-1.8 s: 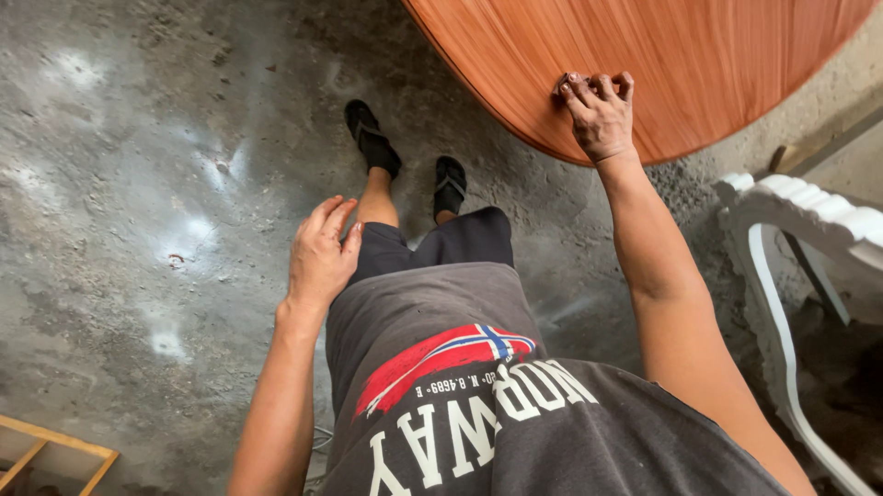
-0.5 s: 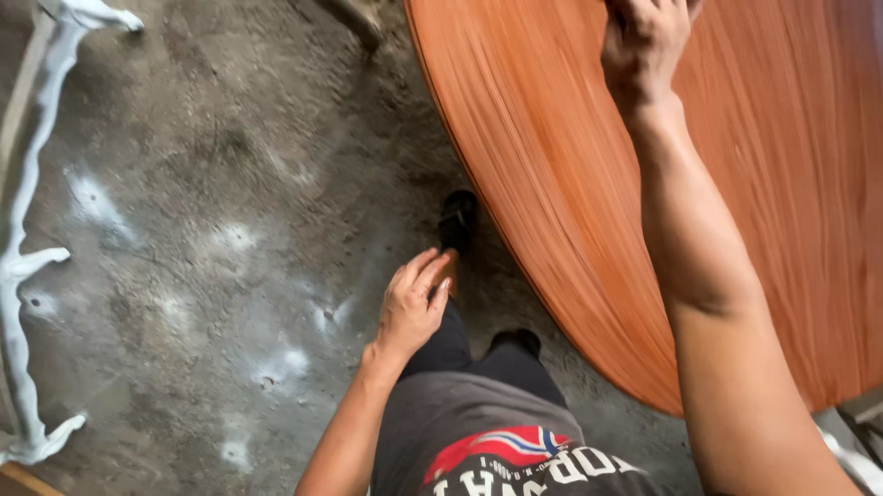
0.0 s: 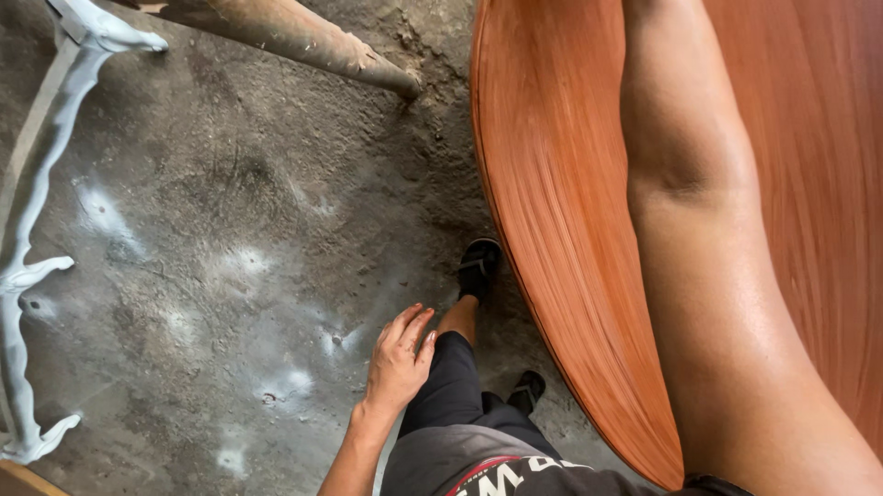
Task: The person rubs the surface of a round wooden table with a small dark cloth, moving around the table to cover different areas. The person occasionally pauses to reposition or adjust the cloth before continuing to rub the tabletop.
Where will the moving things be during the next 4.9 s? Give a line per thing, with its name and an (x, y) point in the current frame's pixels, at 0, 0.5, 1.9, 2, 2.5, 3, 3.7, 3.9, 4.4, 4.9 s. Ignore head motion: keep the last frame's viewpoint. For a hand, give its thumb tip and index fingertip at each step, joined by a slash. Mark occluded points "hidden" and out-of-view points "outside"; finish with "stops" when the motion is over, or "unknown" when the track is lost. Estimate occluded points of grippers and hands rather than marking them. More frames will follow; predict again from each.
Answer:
small dark brown cloth: hidden (619, 72) (709, 425) (715, 443) outside outside outside outside outside outside
left hand: (432, 335)/(427, 310) (440, 348)/(436, 325) outside outside outside outside outside outside outside outside

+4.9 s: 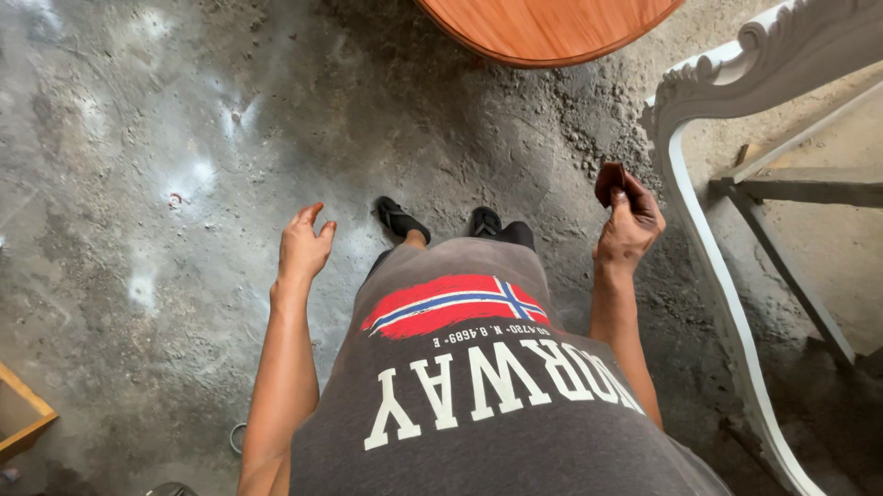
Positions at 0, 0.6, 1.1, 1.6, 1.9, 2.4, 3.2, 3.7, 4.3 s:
small dark brown cloth: (610, 183) (622, 168) (617, 171) (596, 169) (584, 159) (396, 108) outside outside outside
left hand: (332, 221)/(319, 201) (352, 212)/(340, 188) (364, 208)/(352, 181) (361, 207)/(359, 197) (327, 201)/(305, 182) (200, 208)/(172, 187) outside outside outside
right hand: (620, 187)/(623, 170) (632, 172)/(633, 157) (626, 172)/(629, 160) (609, 170)/(608, 155) (594, 160)/(593, 145) (407, 114)/(400, 88) outside outside outside

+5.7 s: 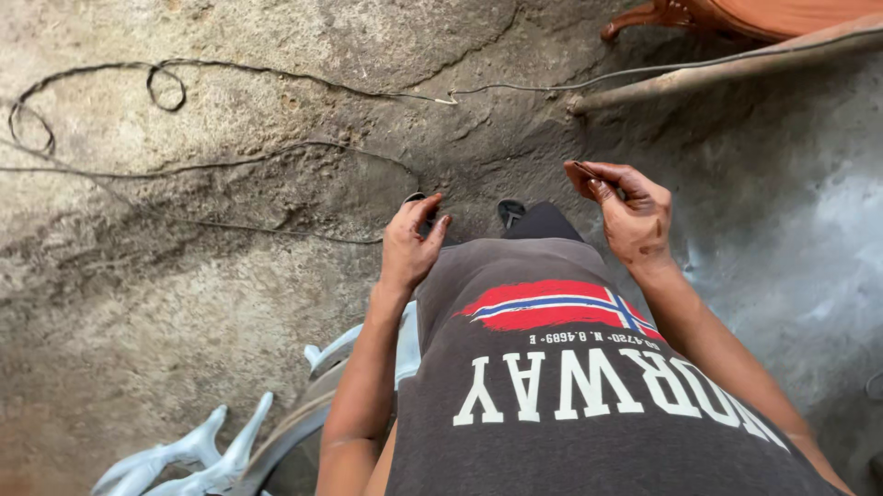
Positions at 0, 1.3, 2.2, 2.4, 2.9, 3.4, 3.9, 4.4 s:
small dark brown cloth: (579, 178) (562, 199) (572, 200) (598, 213) (726, 265) (801, 365) (788, 413) outside
left hand: (447, 219)/(440, 195) (421, 189)/(419, 164) (421, 188)/(420, 162) (437, 184)/(438, 160) (592, 199)/(603, 164) (750, 237)/(751, 227) outside outside
right hand: (598, 180)/(586, 166) (575, 204)/(569, 188) (586, 205)/(581, 188) (611, 222)/(608, 205) (731, 274)/(741, 259) (805, 373)/(818, 368) (789, 421)/(798, 425) outside

